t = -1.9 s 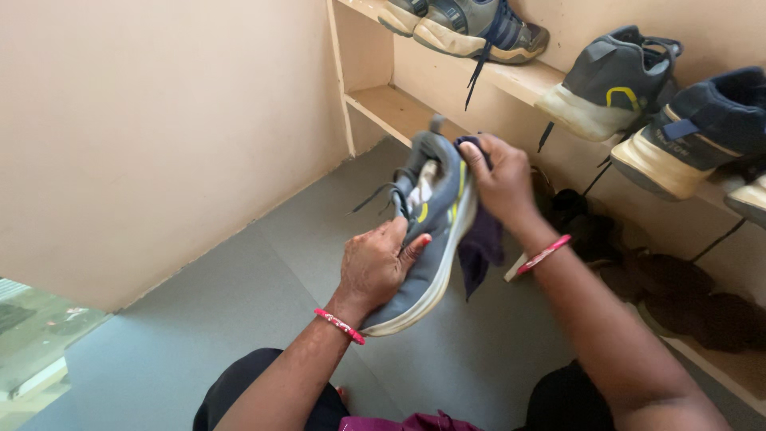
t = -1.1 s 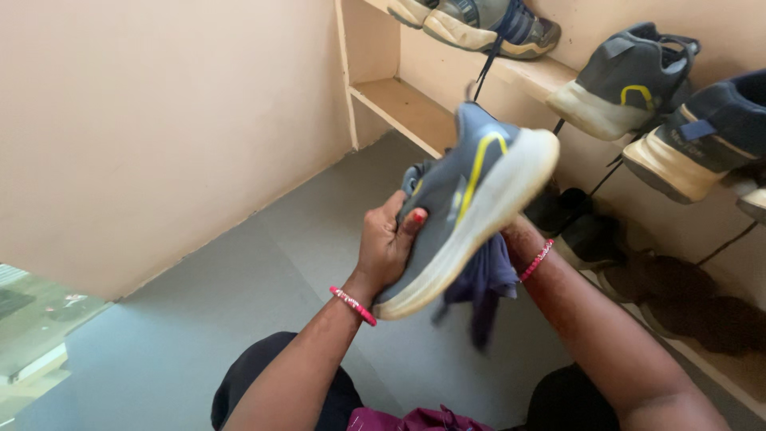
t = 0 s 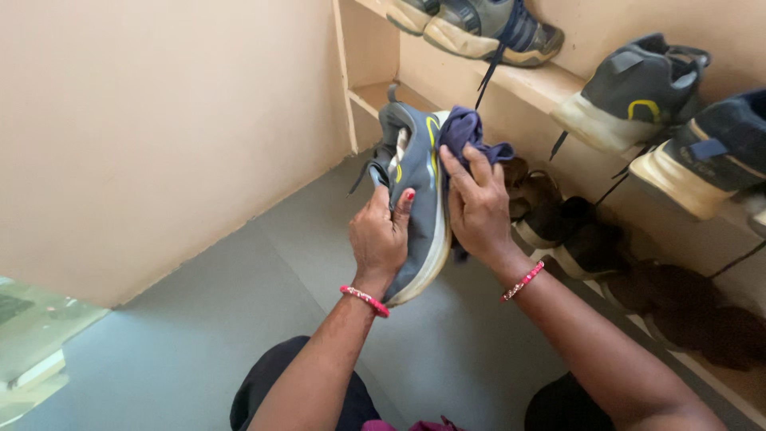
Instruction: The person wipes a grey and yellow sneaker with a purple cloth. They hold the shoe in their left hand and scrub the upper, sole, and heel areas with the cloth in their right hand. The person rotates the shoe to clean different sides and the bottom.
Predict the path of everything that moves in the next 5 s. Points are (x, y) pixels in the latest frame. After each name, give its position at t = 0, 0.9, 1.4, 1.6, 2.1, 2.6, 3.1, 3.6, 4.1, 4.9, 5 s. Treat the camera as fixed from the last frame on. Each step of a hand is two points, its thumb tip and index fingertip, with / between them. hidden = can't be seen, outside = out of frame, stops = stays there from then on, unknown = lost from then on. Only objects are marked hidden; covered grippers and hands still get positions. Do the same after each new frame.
grey and yellow sneaker: (416, 198) (425, 210) (384, 195) (392, 207) (431, 224) (452, 248) (419, 196) (376, 180) (395, 211) (376, 196) (394, 208)
purple cloth: (467, 138) (478, 188) (426, 250) (426, 220) (478, 227) (516, 255) (466, 232) (441, 256) (426, 180) (413, 262) (425, 204)
left hand: (412, 193)/(391, 207) (426, 214)/(398, 219) (377, 184)/(359, 200) (389, 192)/(366, 208) (430, 235)/(399, 238) (430, 246)/(405, 248) (379, 190)/(387, 204) (352, 171)/(357, 172) (388, 186)/(383, 192) (363, 175)/(358, 181) (385, 186)/(380, 188)
right hand: (456, 183)/(443, 150) (469, 150)/(462, 122) (417, 238)/(403, 210) (417, 226)/(411, 190) (472, 146)/(464, 138) (485, 169)/(472, 174) (497, 155)/(448, 167) (421, 207)/(435, 225) (414, 210)/(409, 170) (408, 241)/(391, 225) (431, 202)/(429, 164)

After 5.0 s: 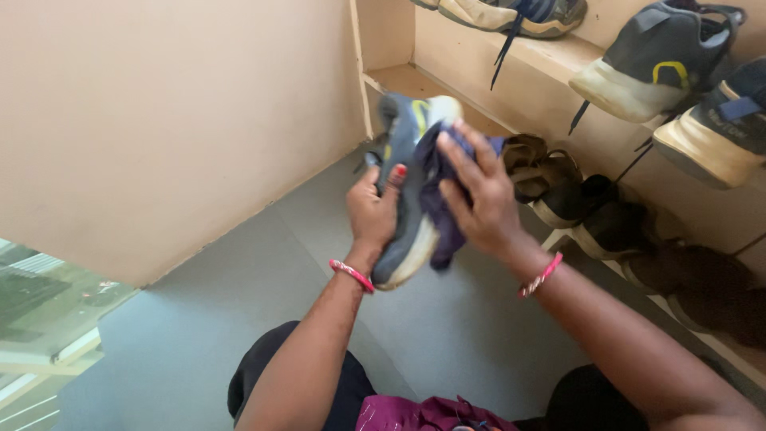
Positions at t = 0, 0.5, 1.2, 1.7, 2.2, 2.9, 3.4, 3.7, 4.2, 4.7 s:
grey and yellow sneaker: (410, 192) (395, 176) (411, 193) (395, 181) (411, 186) (409, 193) (428, 204) (404, 192) (437, 219) (410, 192)
purple cloth: (443, 186) (422, 239) (446, 193) (409, 247) (451, 205) (438, 198) (472, 158) (468, 253) (496, 203) (453, 218)
left hand: (402, 169)/(396, 171) (384, 157)/(373, 179) (399, 167)/(389, 188) (378, 158)/(372, 173) (395, 164)/(389, 176) (410, 181)/(396, 193) (428, 195)/(401, 214) (401, 178)/(384, 196) (432, 218)/(399, 224) (404, 181)/(386, 200)
right hand: (449, 184)/(447, 144) (414, 242)/(411, 217) (440, 193)/(433, 167) (410, 268)/(398, 259) (449, 191)/(437, 176) (420, 225)/(426, 180) (461, 167)/(467, 134) (440, 208)/(433, 190) (469, 192)/(483, 137) (440, 196)/(449, 193)

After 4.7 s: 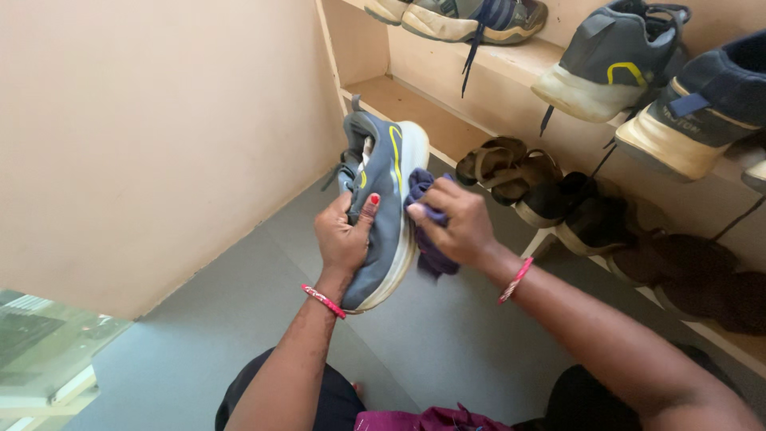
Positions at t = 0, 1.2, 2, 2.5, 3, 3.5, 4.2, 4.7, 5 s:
grey and yellow sneaker: (385, 206) (390, 215) (410, 224) (386, 211) (397, 216) (378, 210) (361, 194) (390, 236) (397, 245)
purple cloth: (429, 227) (429, 191) (453, 154) (432, 175) (443, 172) (409, 203) (376, 266) (456, 170) (453, 221)
left hand: (378, 196)/(363, 215) (390, 207)/(361, 230) (410, 225)/(377, 241) (384, 206)/(356, 227) (393, 209)/(381, 224) (362, 187)/(364, 199) (332, 179)/(347, 191) (369, 200)/(403, 202) (380, 204)/(407, 209)
right hand: (413, 207)/(424, 204) (413, 222)/(415, 191) (453, 170)/(459, 144) (422, 212)/(416, 188) (430, 182)/(432, 142) (402, 220)/(389, 196) (380, 316)/(361, 309) (442, 165)/(437, 133) (456, 153)/(449, 151)

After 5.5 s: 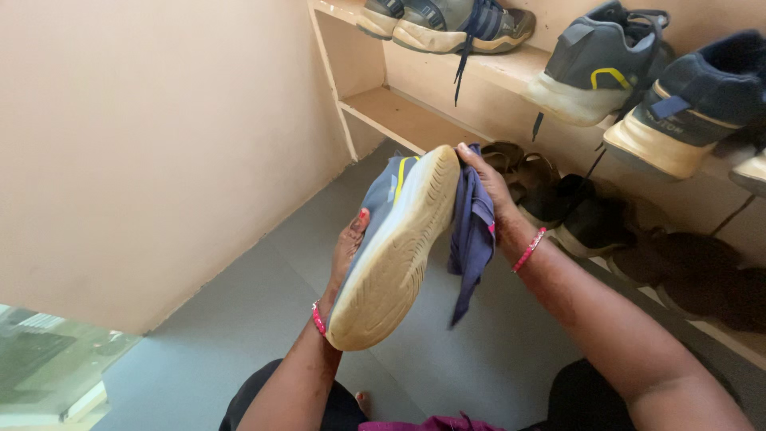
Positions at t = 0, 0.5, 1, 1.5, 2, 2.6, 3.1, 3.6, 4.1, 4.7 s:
grey and yellow sneaker: (395, 242) (380, 210) (368, 183) (378, 201) (392, 212) (390, 210) (389, 211) (376, 214) (389, 214) (378, 204)
purple cloth: (472, 227) (415, 229) (411, 241) (414, 159) (435, 199) (435, 196) (430, 207) (411, 241) (436, 198) (411, 236)
left hand: (364, 210)/(401, 207) (348, 194)/(389, 183) (383, 233)/(343, 169) (401, 244)/(362, 194) (410, 257)/(372, 200) (415, 250)/(367, 198) (409, 254)/(363, 204) (400, 251)/(353, 208) (402, 257)/(357, 208) (401, 245)/(359, 203)
right hand: (463, 148)/(440, 163) (426, 186)/(417, 182) (400, 206)/(413, 187) (399, 209)/(396, 192) (431, 173)/(434, 167) (424, 202)/(419, 191) (426, 178)/(423, 169) (412, 225)/(400, 211) (440, 158)/(440, 132) (408, 219)/(392, 213)

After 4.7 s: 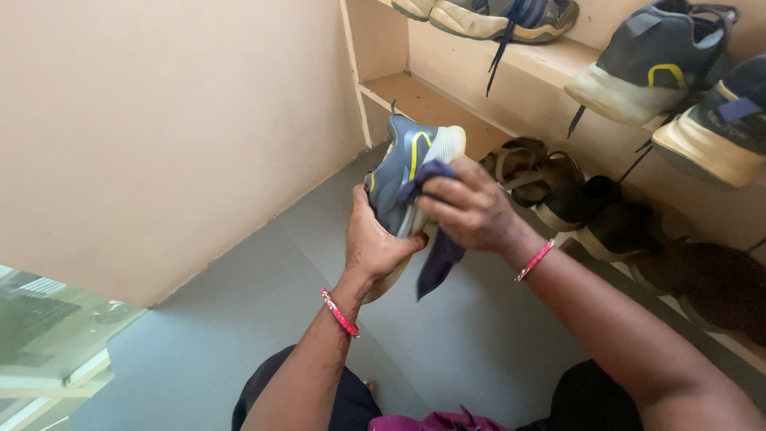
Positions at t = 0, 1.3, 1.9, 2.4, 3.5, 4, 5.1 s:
grey and yellow sneaker: (405, 192) (410, 191) (402, 189) (420, 197) (423, 196) (433, 205) (427, 218)
purple cloth: (438, 227) (466, 197) (442, 188) (479, 200) (479, 201) (487, 207) (463, 218)
left hand: (426, 236)/(385, 189) (425, 239)/(382, 184) (421, 234)/(375, 184) (431, 246)/(389, 188) (441, 248)/(403, 189) (443, 254)/(409, 192) (435, 248)/(413, 198)
right hand: (436, 210)/(421, 201) (453, 171)/(448, 169) (425, 231)/(413, 223) (485, 164)/(471, 153) (449, 170)/(466, 163) (490, 133)/(489, 139) (499, 142)/(488, 145)

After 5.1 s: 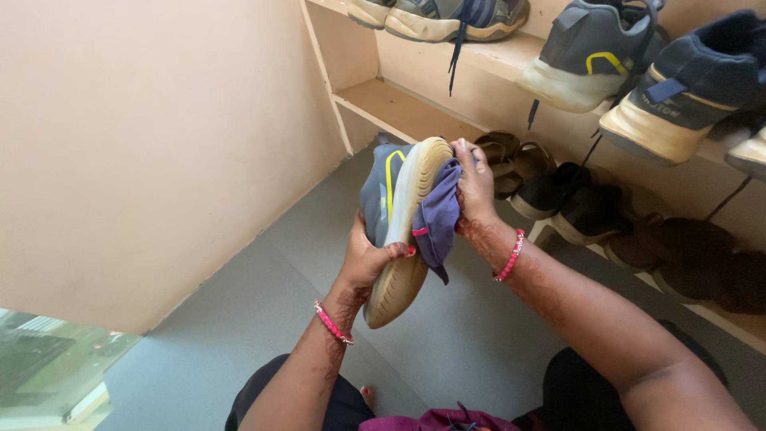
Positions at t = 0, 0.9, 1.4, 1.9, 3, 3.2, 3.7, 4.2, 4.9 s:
grey and yellow sneaker: (401, 221) (384, 203) (370, 196) (345, 179) (402, 168) (389, 183) (352, 207) (330, 204) (321, 201)
purple cloth: (438, 218) (408, 243) (400, 255) (397, 254) (398, 273) (405, 246) (404, 261) (372, 284) (401, 214)
left hand: (411, 249)/(387, 203) (380, 225)/(366, 195) (367, 216)/(356, 187) (349, 200)/(335, 183) (413, 216)/(358, 179) (387, 226)/(357, 183) (356, 236)/(375, 197) (365, 246)/(349, 218) (345, 214)/(352, 207)
right hand: (464, 142)/(455, 146) (413, 190)/(408, 186) (398, 204)/(394, 198) (399, 201)/(392, 203) (406, 221)/(387, 227) (432, 193)/(413, 192) (443, 189)/(410, 187) (425, 200)/(379, 205) (398, 212)/(404, 186)

